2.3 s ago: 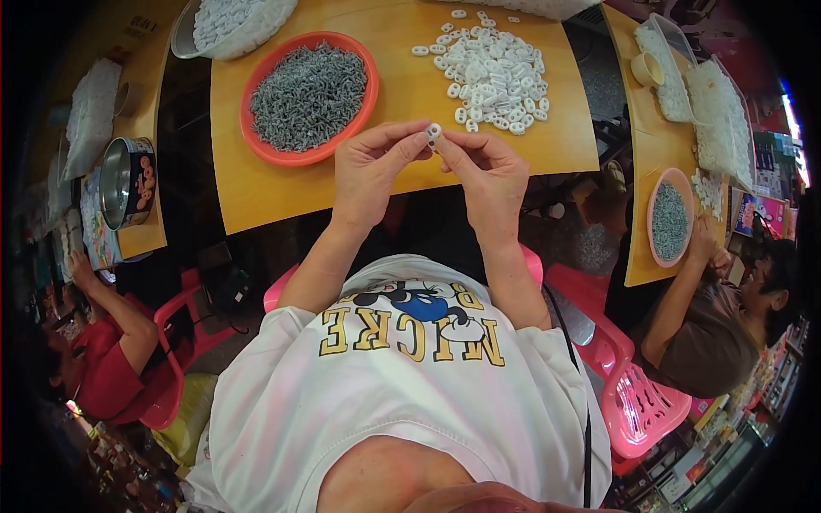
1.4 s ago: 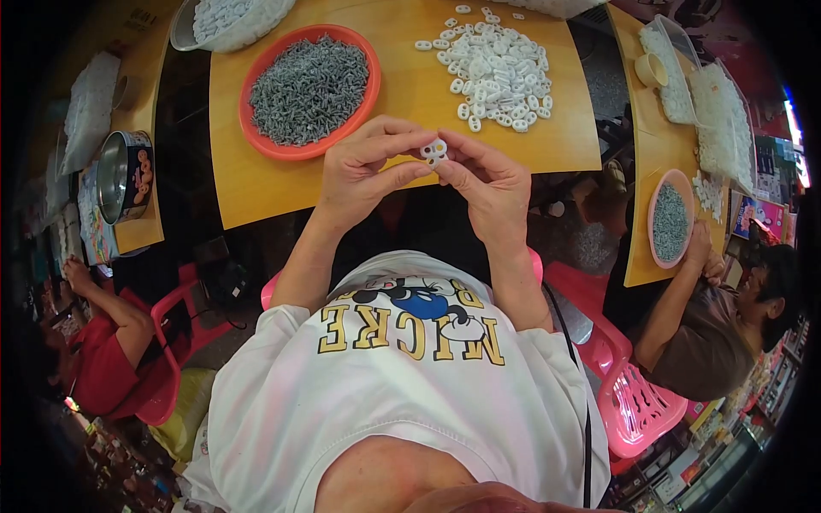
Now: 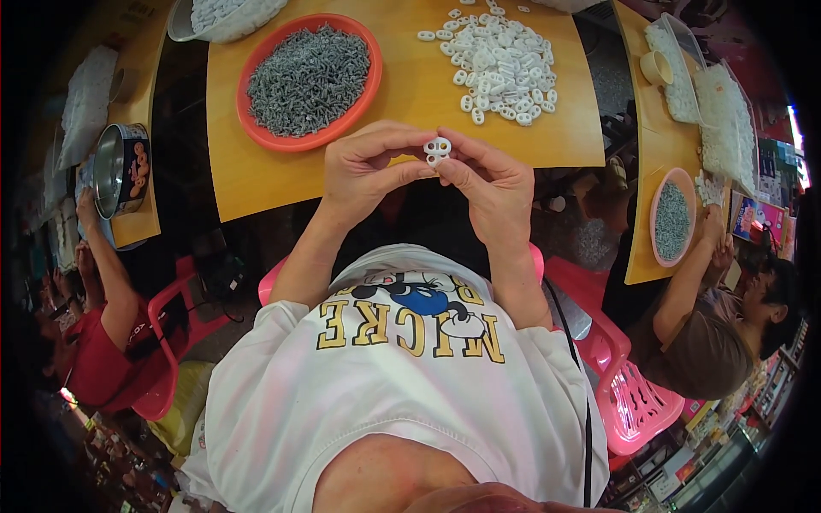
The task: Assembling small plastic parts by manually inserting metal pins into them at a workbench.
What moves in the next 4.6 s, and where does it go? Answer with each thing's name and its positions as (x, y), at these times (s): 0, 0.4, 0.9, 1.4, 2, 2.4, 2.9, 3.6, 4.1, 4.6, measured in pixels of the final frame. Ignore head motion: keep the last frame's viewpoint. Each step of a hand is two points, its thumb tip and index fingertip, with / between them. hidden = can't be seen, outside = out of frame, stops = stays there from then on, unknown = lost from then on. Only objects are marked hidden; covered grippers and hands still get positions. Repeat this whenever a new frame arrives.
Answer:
white plastic two-hole part assembly: (437, 150) (435, 148) (437, 144) (438, 145) (441, 157) (451, 157) (460, 148) (460, 151) stops
left hand: (426, 174)/(430, 135) (418, 155)/(422, 134) (422, 148)/(426, 134) (428, 167)/(430, 137) (429, 174)/(433, 147) (442, 172)/(444, 147) (446, 164)/(453, 138) stops
right hand: (442, 166)/(444, 130) (440, 164)/(447, 127) (443, 160)/(450, 127) (446, 159)/(448, 126) (445, 172)/(447, 143) (453, 170)/(456, 145) (466, 165)/(468, 134) (463, 168)/(466, 135) stops

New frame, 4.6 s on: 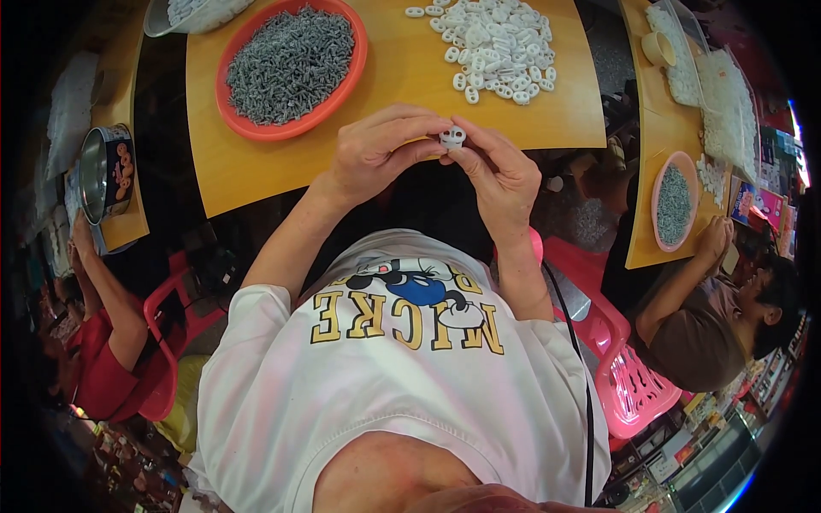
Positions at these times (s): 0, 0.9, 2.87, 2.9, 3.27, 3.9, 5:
white plastic two-hole part assembly: (452, 137) (446, 119) hidden hidden hidden hidden hidden
left hand: (437, 149)/(447, 124) (427, 126)/(434, 103) (410, 135)/(416, 123) stops
right hand: (454, 152)/(456, 119) (452, 138)/(458, 101) (530, 84)/(535, 74) (531, 82)/(536, 73) (516, 75)/(521, 68) (494, 106)/(499, 96) (445, 122)/(440, 112)

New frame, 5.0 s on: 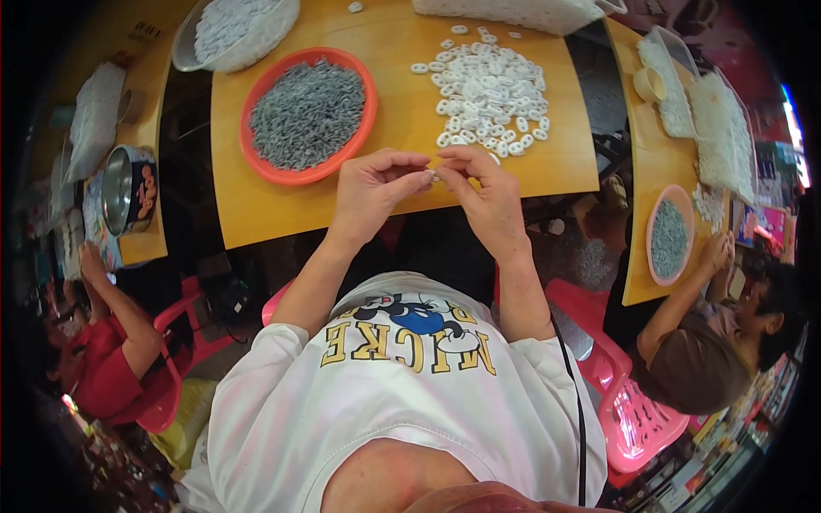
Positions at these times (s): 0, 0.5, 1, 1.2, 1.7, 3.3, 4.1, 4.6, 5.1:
white oval plastic base piece: (434, 174) (443, 168) (450, 176) (450, 176) (449, 179) hidden (443, 179) (511, 149) (508, 150)
left hand: (421, 176)/(425, 160) (433, 176)/(437, 166) (328, 151)/(329, 141) (332, 147)/(332, 139) (310, 136)/(311, 127) (428, 176)/(431, 167) (432, 183)/(437, 158) (436, 155)/(438, 136) (450, 148)/(456, 134)
right hand: (443, 175)/(439, 165) (450, 178)/(447, 168) (459, 181)/(456, 170) stops

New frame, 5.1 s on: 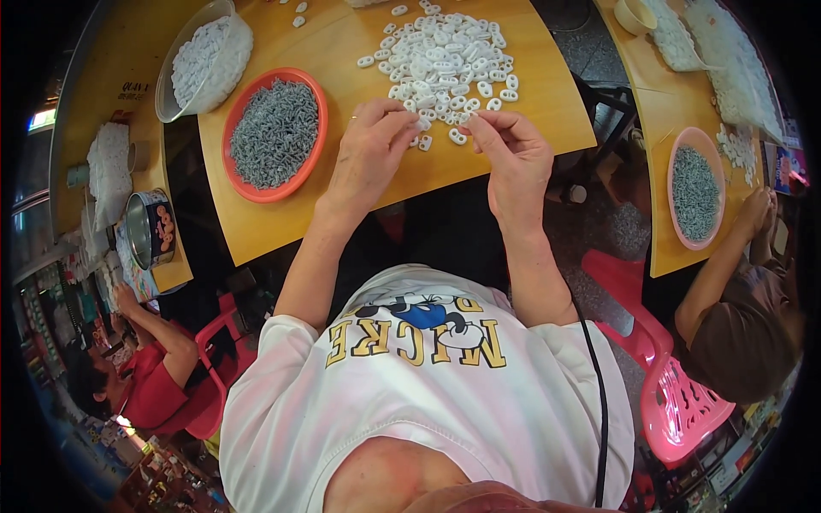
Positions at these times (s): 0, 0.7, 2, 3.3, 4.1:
white oval plastic base piece: (466, 121) (440, 134) (428, 143) (423, 152) (425, 150)
left hand: (413, 133)/(415, 117) (389, 129)/(400, 115) (404, 142)/(409, 127) stops
right hand: (473, 127)/(475, 117) (447, 140)/(448, 132) (440, 145)/(439, 132) (432, 157)/(431, 122) (432, 156)/(431, 124)

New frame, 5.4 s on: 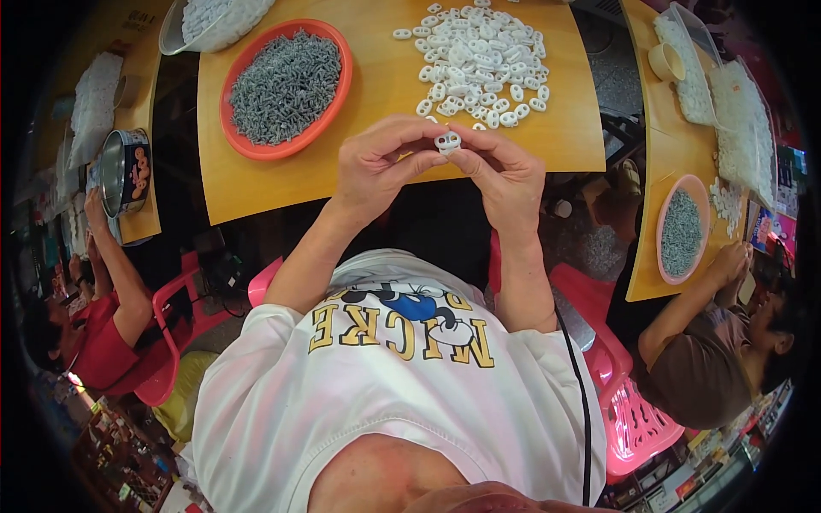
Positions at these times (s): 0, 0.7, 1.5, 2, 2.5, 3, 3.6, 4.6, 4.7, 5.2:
white oval plastic base piece: hidden hidden (443, 130) (443, 130) (437, 125) (454, 134) (467, 133) (453, 139) stops
left hand: (438, 157)/(443, 129) (442, 152)/(449, 126) (208, 14)/(195, 4) (443, 121)/(442, 113) (447, 136)/(450, 123) (442, 134)/(446, 110) (302, 102)/(300, 93) (259, 93)/(259, 82) (261, 96)/(260, 84) (271, 103)/(275, 91)
right hand: (455, 156)/(454, 126) (466, 147)/(467, 117) (507, 124)/(498, 108) (539, 118)/(532, 102) (525, 119)/(520, 105) (466, 142)/(464, 130) (472, 140)/(470, 119) (459, 146)/(458, 128) stops

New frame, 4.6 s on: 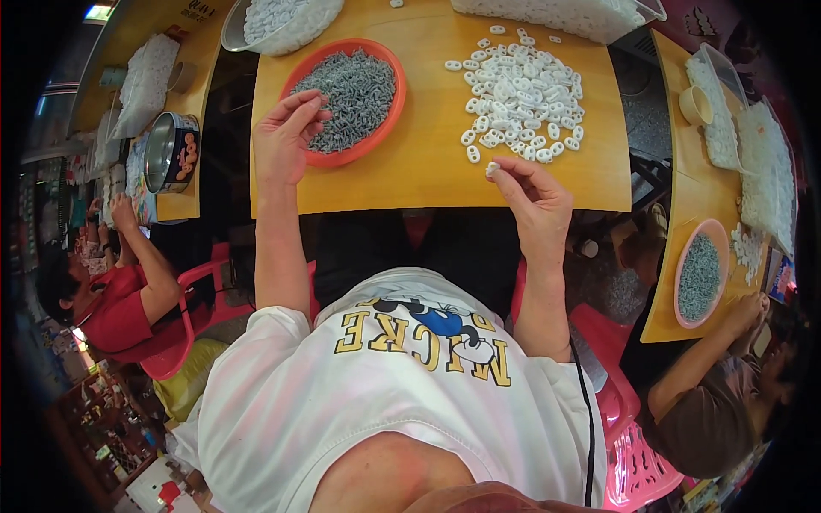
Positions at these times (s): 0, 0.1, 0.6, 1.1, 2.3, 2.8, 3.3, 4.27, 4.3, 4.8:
white oval plastic base piece: (493, 169) (491, 170) (489, 173) (490, 171) (481, 175) (482, 168) (478, 171) (509, 161) stops
left hand: (316, 102)/(318, 92) (318, 106)/(318, 94) (328, 113)/(332, 104) (464, 155)/(469, 144) (470, 173)/(473, 156) (466, 160)/(473, 152) (466, 168)/(471, 165) (466, 145)/(462, 130) (468, 149)/(465, 133) (463, 170)/(470, 158)
right hand: (498, 177)/(498, 160) (496, 177)/(497, 161) (495, 179)/(494, 164) (497, 176)/(497, 165) (486, 178)/(487, 175) (490, 175)/(490, 169) (485, 176)/(486, 172) (515, 166)/(516, 158) stops

